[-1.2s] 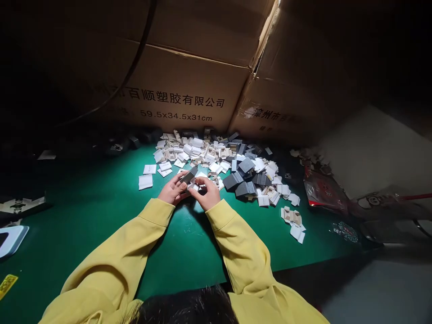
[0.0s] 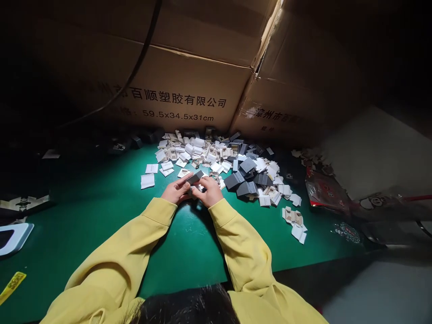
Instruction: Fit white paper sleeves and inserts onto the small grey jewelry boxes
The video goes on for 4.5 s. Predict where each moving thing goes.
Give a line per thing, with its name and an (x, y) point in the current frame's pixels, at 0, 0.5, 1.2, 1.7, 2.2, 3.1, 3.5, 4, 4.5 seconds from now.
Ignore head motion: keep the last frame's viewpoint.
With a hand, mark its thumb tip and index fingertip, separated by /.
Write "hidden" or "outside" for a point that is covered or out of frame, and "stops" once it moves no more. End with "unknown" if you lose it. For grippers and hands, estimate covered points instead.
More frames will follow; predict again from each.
left hand: (191, 182)/(193, 173) (192, 181)/(193, 173) (186, 179)/(189, 172) (185, 180)/(195, 175) (193, 188)/(195, 183) (186, 173)/(196, 182) (189, 179)/(191, 175) (196, 190)/(198, 174) (195, 190)/(196, 176)
right hand: (192, 188)/(190, 185) (193, 187)/(190, 188) (187, 194)/(182, 185) (196, 185)/(196, 193) (196, 186)/(198, 192) (202, 182)/(200, 180) (205, 182)/(202, 179) (194, 188)/(198, 185) unknown

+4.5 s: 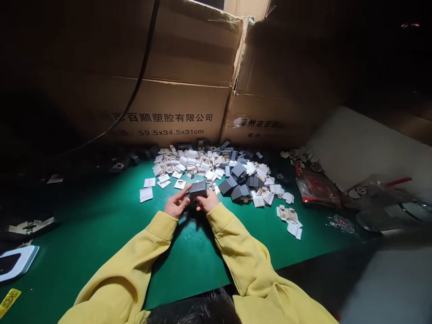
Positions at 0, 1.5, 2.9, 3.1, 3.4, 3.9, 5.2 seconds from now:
small grey jewelry box: (198, 190) (238, 174) stops
small grey jewelry box: hidden hidden (146, 169) (184, 190) (182, 182) (202, 193) (196, 193)
white paper insert: (199, 187) (199, 187) (199, 187) (200, 188) (204, 185) (211, 178) hidden
left hand: (191, 198)/(192, 185) (233, 186)/(237, 170) (152, 181)/(143, 175) (184, 194)/(175, 185) (185, 188)/(176, 181) (191, 196)/(195, 186) (196, 204)/(196, 189)

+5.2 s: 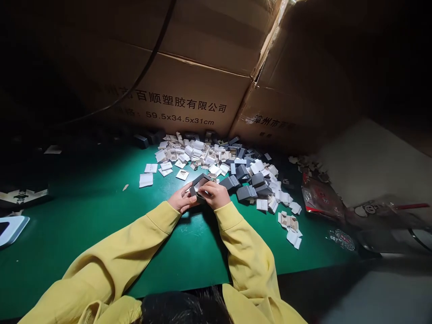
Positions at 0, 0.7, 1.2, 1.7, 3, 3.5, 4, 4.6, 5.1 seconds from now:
small grey jewelry box: (198, 185) (199, 186) (199, 186) (198, 187) (174, 171) (184, 181) (189, 184) (190, 186) (192, 187)
white paper insert: hidden hidden hidden hidden (192, 180) (203, 180) (203, 174) (193, 182) (190, 188)
left hand: (196, 197)/(198, 181) (197, 198)/(199, 182) (196, 197)/(199, 181) (199, 201)/(201, 182) (170, 174)/(176, 167) (180, 182)/(187, 175) (182, 184)/(190, 179) (184, 187)/(191, 181) (183, 190)/(191, 185)
right hand: (199, 191)/(196, 193) (198, 194)/(194, 194) (200, 190)/(196, 188) (197, 190)/(199, 187) (197, 181)/(195, 180) (210, 177)/(205, 177) (206, 177)/(208, 170) (197, 182)/(194, 180) (199, 180)/(197, 175)

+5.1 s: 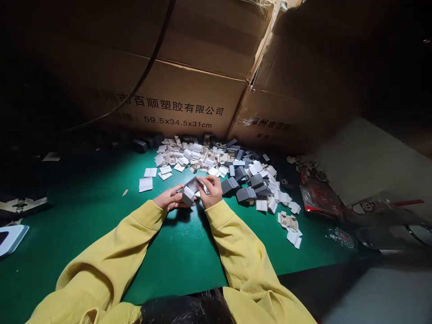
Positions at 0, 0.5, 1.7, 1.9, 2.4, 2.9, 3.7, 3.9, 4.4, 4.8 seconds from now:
small grey jewelry box: (192, 191) (190, 194) (171, 188) (177, 194) (177, 191) (174, 189) (174, 191) (173, 190) stops
white paper insert: (190, 192) (191, 192) (174, 189) (179, 193) (179, 192) (177, 189) (177, 190) (176, 190) stops
white paper sleeve: hidden hidden (200, 179) (197, 195) (194, 190) (192, 187) stops
left hand: (183, 194)/(191, 188) (182, 198)/(189, 190) (174, 179)/(184, 183) (180, 184)/(188, 188) (181, 182)/(188, 185) (177, 180)/(184, 182) (178, 182)/(185, 185) (176, 181)/(184, 184) stops
right hand: (199, 183)/(197, 178) (197, 184)/(193, 182) (203, 173)/(200, 169) (198, 187)/(195, 181) (197, 190)/(197, 179) (193, 193)/(196, 178) (190, 197)/(192, 183) (192, 194)/(192, 182) (193, 192)/(197, 189) (193, 192)/(198, 191)

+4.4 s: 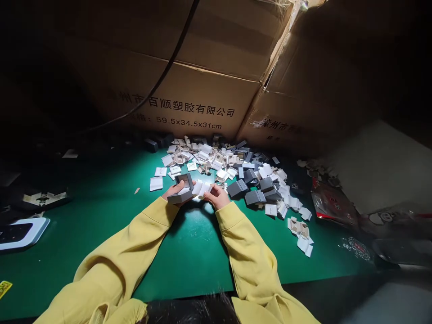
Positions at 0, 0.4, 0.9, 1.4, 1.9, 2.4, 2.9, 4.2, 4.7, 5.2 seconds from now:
small grey jewelry box: (181, 190) (180, 189) (181, 189) (182, 189) (183, 190) (179, 188) (179, 188) (183, 189) (187, 187) (194, 186)
white paper sleeve: (201, 188) (200, 188) (200, 188) (201, 189) (201, 190) (198, 188) (198, 186) (200, 189) (213, 182) (211, 181)
left hand: (185, 180)/(192, 184) (183, 180)/(191, 182) (183, 179)/(191, 182) (185, 181)/(194, 184) (187, 183)/(193, 185) (182, 179)/(191, 180) (184, 179)/(192, 180) (187, 180)/(196, 183) (190, 178)/(192, 178) (196, 186)/(198, 184)
right hand: (203, 193)/(206, 189) (203, 193)/(207, 191) (204, 190)/(206, 190) (204, 190)/(208, 186) (204, 190)/(210, 190) (205, 190)/(211, 189) (201, 193)/(202, 185) (201, 197)/(200, 183) (209, 188)/(212, 179) (208, 186)/(211, 179)

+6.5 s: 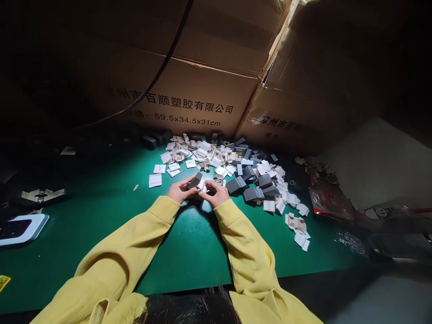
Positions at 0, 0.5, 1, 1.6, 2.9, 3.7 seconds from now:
left hand: (199, 188)/(196, 176) (197, 187)/(195, 176) (191, 179)/(193, 179) (196, 185)/(196, 175) (200, 189)/(200, 179) (195, 184)/(193, 175)
right hand: (199, 194)/(202, 183) (196, 195)/(199, 191) (199, 191)/(198, 186) (199, 190)/(202, 184) (196, 194)/(195, 191) (194, 193)/(193, 188)

